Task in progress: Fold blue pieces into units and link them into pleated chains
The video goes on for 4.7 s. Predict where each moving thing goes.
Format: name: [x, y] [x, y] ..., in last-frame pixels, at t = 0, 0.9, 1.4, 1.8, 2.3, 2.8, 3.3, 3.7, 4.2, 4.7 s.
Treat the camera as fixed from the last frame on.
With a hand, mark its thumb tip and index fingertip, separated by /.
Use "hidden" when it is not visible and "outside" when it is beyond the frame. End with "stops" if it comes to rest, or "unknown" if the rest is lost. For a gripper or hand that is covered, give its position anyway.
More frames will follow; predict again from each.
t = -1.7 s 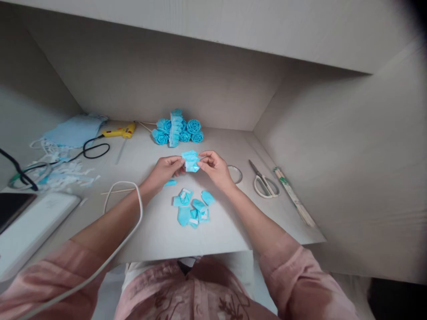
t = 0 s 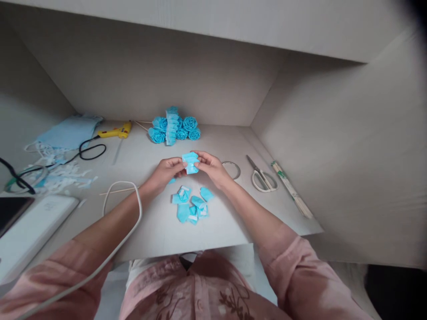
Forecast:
short pleated blue chain: [191, 163] [190, 166] [189, 166] [189, 164] [177, 163] [174, 159] stops
blue mask piece: [184, 194] [184, 194] [184, 194] [184, 194] [184, 194] [184, 194] [183, 194] [185, 178] [190, 170] [187, 159]
left hand: [189, 165]/[185, 172] [188, 164]/[185, 170] [187, 166]/[181, 170] [187, 166]/[182, 170] [172, 161]/[168, 167] [170, 158]/[170, 162] [167, 157]/[174, 156] [188, 165]/[190, 165] [191, 168]/[187, 170] [189, 162]/[185, 164]
right hand: [194, 164]/[190, 153] [194, 166]/[191, 155] [198, 161]/[190, 154] [194, 167]/[190, 158] [201, 156]/[197, 153] [200, 155]/[200, 165] [186, 190]/[182, 183] [190, 180]/[191, 174] [195, 166]/[195, 156] [191, 165]/[193, 167]

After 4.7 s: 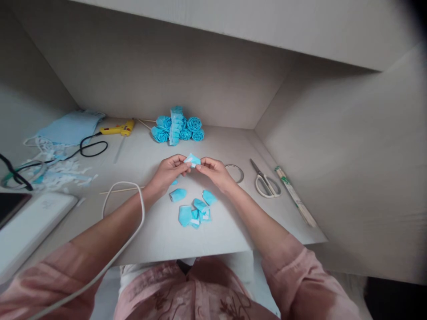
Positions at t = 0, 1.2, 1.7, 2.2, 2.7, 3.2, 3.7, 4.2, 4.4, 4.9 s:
blue mask piece: [192, 160] [195, 160] [195, 162] [195, 163] [195, 163] [195, 164] [196, 163] [196, 158] [194, 160] [194, 169]
left hand: [193, 164]/[189, 165] [192, 167]/[191, 165] [191, 168]/[192, 168] [190, 168]/[192, 170] [191, 167]/[191, 171] [189, 169]/[190, 172] [192, 168]/[192, 170] [183, 156]/[186, 156] [189, 158]/[189, 162] [193, 166]/[189, 169]

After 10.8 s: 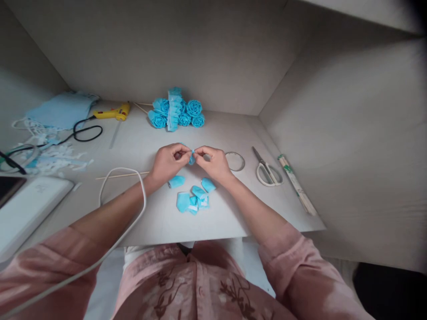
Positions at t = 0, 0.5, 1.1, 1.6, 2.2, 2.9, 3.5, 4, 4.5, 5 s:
blue mask piece: [191, 157] [192, 157] [192, 156] [197, 149] [192, 153] [190, 157] [191, 154] [191, 155] [188, 154] [185, 149]
small white strip: hidden hidden [190, 149] [146, 129] hidden hidden hidden hidden hidden hidden
left hand: [189, 154]/[191, 156] [189, 153]/[191, 157] [188, 151]/[189, 154] [139, 127]/[141, 130] [100, 145]/[98, 130] [186, 156]/[182, 160] [187, 154]/[184, 165] [188, 160]/[184, 163] [188, 157]/[182, 161] [183, 152]/[178, 157]
right hand: [195, 155]/[193, 158] [195, 155]/[193, 158] [195, 153]/[194, 157] [200, 148]/[199, 149] [197, 151]/[194, 149] [196, 151]/[190, 145] [192, 155]/[188, 145] [192, 154]/[189, 143] [197, 148]/[190, 141] [188, 158]/[187, 158]

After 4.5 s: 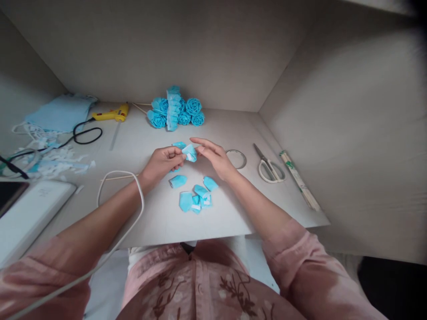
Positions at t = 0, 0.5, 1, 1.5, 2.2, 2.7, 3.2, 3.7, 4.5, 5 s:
small white strip: hidden hidden hidden hidden hidden hidden [185, 156] [155, 123] hidden hidden
left hand: [189, 157]/[183, 161] [184, 152]/[179, 157] [185, 153]/[178, 160] [184, 154]/[183, 162] [184, 158]/[187, 157] [182, 158]/[185, 159] [180, 156]/[181, 158] [146, 126]/[147, 128] [137, 139]/[136, 122] [181, 147]/[182, 153]
right hand: [198, 148]/[191, 141] [189, 158]/[188, 157] [190, 157]/[189, 158] [191, 153]/[196, 159] [189, 157]/[195, 163] [189, 159]/[195, 164] [189, 157]/[195, 162] [195, 151]/[198, 156] [191, 153]/[194, 158] [188, 156]/[192, 161]

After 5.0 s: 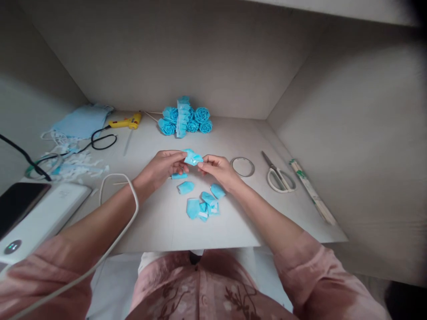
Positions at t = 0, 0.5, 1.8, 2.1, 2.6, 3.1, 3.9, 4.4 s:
blue mask piece: [193, 159] [192, 166] [195, 167] [195, 168] [195, 167] [196, 166] [210, 147] [206, 151]
left hand: [190, 154]/[190, 160] [191, 161]/[189, 169] [191, 166]/[188, 171] [191, 166]/[187, 171] [191, 166]/[188, 173] [191, 165]/[188, 171] [180, 151]/[181, 150] [187, 151]/[185, 151]
right hand: [196, 164]/[200, 168] [197, 163]/[191, 158] [197, 164]/[192, 158] [198, 163]/[192, 159] [195, 169]/[191, 159] [199, 161]/[192, 158] [214, 148]/[212, 143] [211, 152]/[209, 149]

